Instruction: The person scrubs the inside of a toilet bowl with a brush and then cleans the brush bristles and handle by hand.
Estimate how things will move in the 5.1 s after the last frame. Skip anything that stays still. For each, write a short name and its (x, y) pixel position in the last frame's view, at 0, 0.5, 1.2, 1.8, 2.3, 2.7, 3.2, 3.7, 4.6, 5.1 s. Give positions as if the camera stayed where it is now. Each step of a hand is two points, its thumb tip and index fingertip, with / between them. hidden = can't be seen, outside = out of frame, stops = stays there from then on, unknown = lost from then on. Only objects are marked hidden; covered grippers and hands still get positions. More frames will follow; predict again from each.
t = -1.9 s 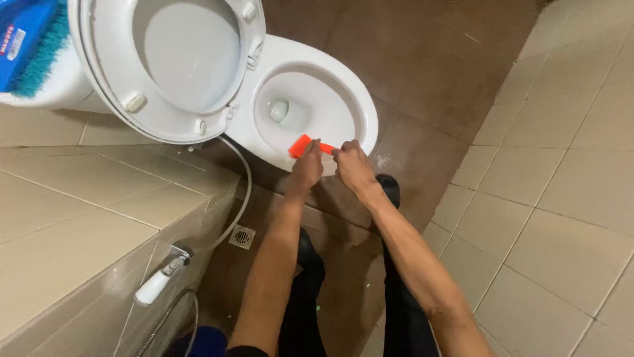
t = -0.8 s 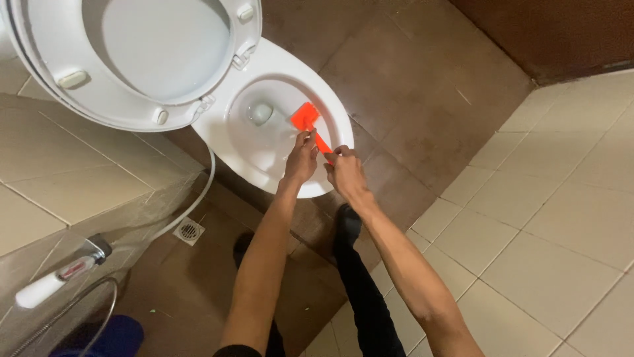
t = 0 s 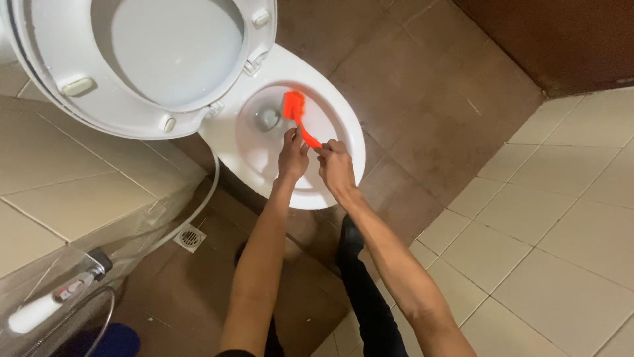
orange toilet brush: (301, 126) (303, 138) (301, 211) (303, 231) (269, 219) (244, 210) (237, 203) (256, 222) (311, 224) (306, 223)
left hand: (305, 146)/(299, 126) (305, 158)/(304, 136) (300, 219)/(305, 202) (308, 234)/(308, 222) (277, 221)/(278, 208) (256, 212)/(256, 199) (241, 213)/(250, 197) (259, 226)/(262, 212) (307, 226)/(312, 209) (301, 229)/(308, 215)
right hand: (324, 159)/(316, 148) (321, 173)/(315, 164) (308, 247)/(307, 240) (325, 259)/(324, 249) (302, 256)/(292, 237) (263, 240)/(267, 243) (258, 244)/(256, 236) (271, 251)/(271, 241) (323, 251)/(322, 245) (320, 256)/(317, 245)

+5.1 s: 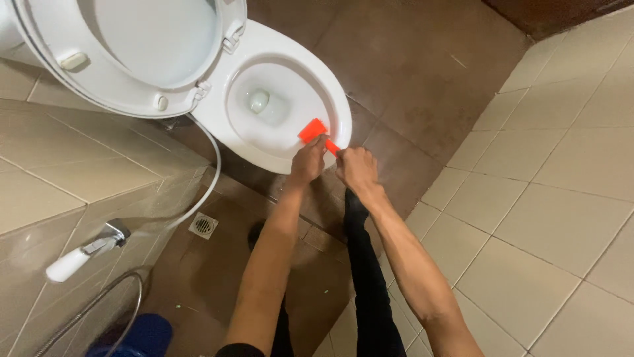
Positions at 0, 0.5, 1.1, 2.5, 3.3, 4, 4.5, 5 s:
orange toilet brush: (325, 140) (293, 147) (262, 136) (286, 147) (317, 123) (295, 78) (277, 75) (259, 85)
left hand: (320, 151)/(326, 137) (293, 155)/(299, 142) (265, 146)/(270, 133) (284, 155)/(291, 142) (314, 132)/(319, 116) (300, 98)/(305, 79) (283, 95)/(287, 80) (265, 102)/(269, 86)
right hand: (342, 163)/(339, 156) (317, 165)/(316, 157) (285, 155)/(285, 150) (304, 170)/(303, 164) (329, 155)/(327, 141) (312, 115)/(312, 103) (293, 107)/(294, 94) (279, 110)/(279, 101)

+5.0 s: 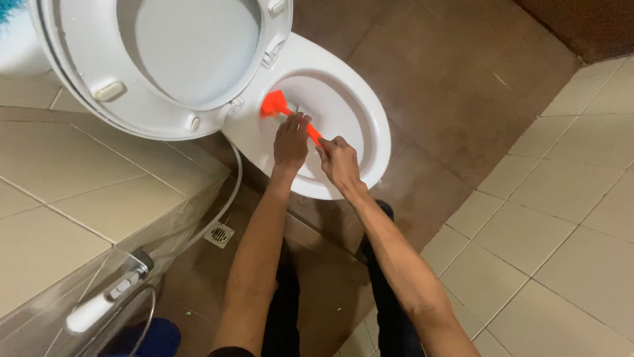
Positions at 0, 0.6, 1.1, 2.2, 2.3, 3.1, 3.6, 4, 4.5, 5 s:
orange toilet brush: (298, 120) (301, 167) (319, 188) (270, 252) (272, 256) (326, 289) (331, 292) (329, 280) (316, 274) (317, 278)
left hand: (301, 134)/(307, 118) (312, 173)/(312, 160) (329, 193)/(327, 179) (273, 259)/(278, 247) (277, 262)/(281, 250) (323, 299)/(329, 284) (320, 289)/(334, 272) (316, 282)/(334, 263) (314, 265)/(321, 251) (306, 281)/(324, 265)
right hand: (319, 149)/(319, 139) (326, 187)/(325, 181) (343, 213)/(350, 202) (282, 287)/(283, 277) (282, 292)/(286, 281) (325, 321)/(329, 308) (342, 335)/(323, 321) (330, 328)/(319, 311) (321, 322)/(306, 303) (320, 322)/(307, 301)

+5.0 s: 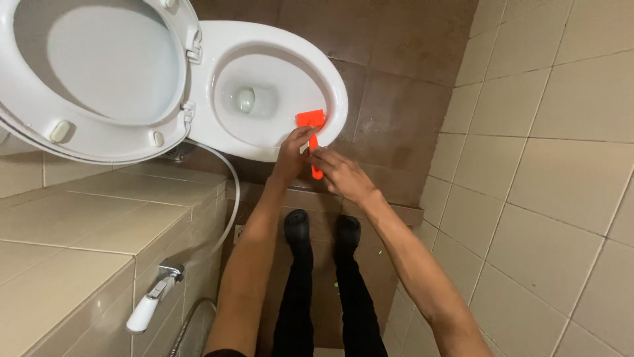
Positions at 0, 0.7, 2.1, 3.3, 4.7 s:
orange toilet brush: (313, 141) (313, 131) (326, 146) (283, 144) (304, 110)
left hand: (308, 153)/(317, 129) (307, 142)/(315, 119) (325, 151)/(324, 138) (292, 149)/(286, 139) (305, 122)/(305, 103)
right hand: (330, 176)/(308, 159) (329, 175)/(307, 150) (349, 173)/(340, 159) (307, 166)/(302, 155) (324, 144)/(319, 130)

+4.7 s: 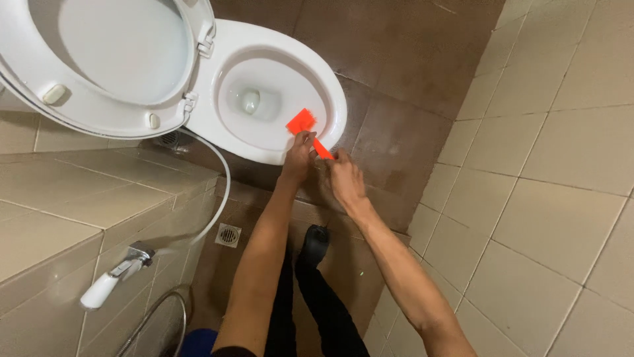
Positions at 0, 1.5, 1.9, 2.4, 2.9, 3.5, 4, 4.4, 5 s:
orange toilet brush: (313, 140) (316, 140) (316, 142) (315, 126) (315, 128) (319, 140) (319, 138) (322, 132) (323, 151)
left hand: (313, 151)/(315, 133) (311, 136)/(317, 138) (309, 137)/(315, 139) (305, 123)/(313, 124) (307, 126)/(311, 124) (313, 137)/(319, 129) (315, 144)/(321, 124) (318, 136)/(326, 118) (318, 154)/(328, 135)
right hand: (329, 175)/(326, 161) (337, 180)/(315, 170) (327, 184)/(311, 177) (333, 174)/(309, 161) (334, 175)/(310, 162) (330, 177)/(311, 168) (329, 178)/(314, 157) (334, 146)/(327, 135) (327, 165)/(321, 171)

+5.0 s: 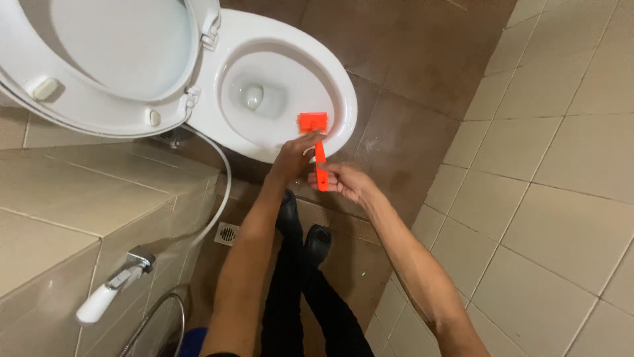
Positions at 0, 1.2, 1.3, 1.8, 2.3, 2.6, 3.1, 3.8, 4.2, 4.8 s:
orange toilet brush: (319, 149) (304, 123) (303, 118) (300, 115) (306, 133) (308, 130) (303, 95) (272, 57) (264, 65) (293, 102)
left hand: (313, 152)/(324, 133) (299, 130)/(308, 110) (297, 125)/(307, 106) (294, 124)/(303, 102) (299, 138)/(309, 118) (302, 136)/(311, 115) (298, 105)/(307, 82) (271, 71)/(273, 47) (264, 77)/(263, 54) (288, 112)/(292, 89)
right hand: (322, 163)/(316, 170) (305, 140)/(301, 148) (303, 136)/(299, 143) (301, 135)/(298, 142) (307, 150)/(303, 157) (310, 147)/(306, 153) (306, 114)/(304, 122) (277, 80)/(275, 87) (269, 79)/(270, 87) (299, 123)/(296, 127)

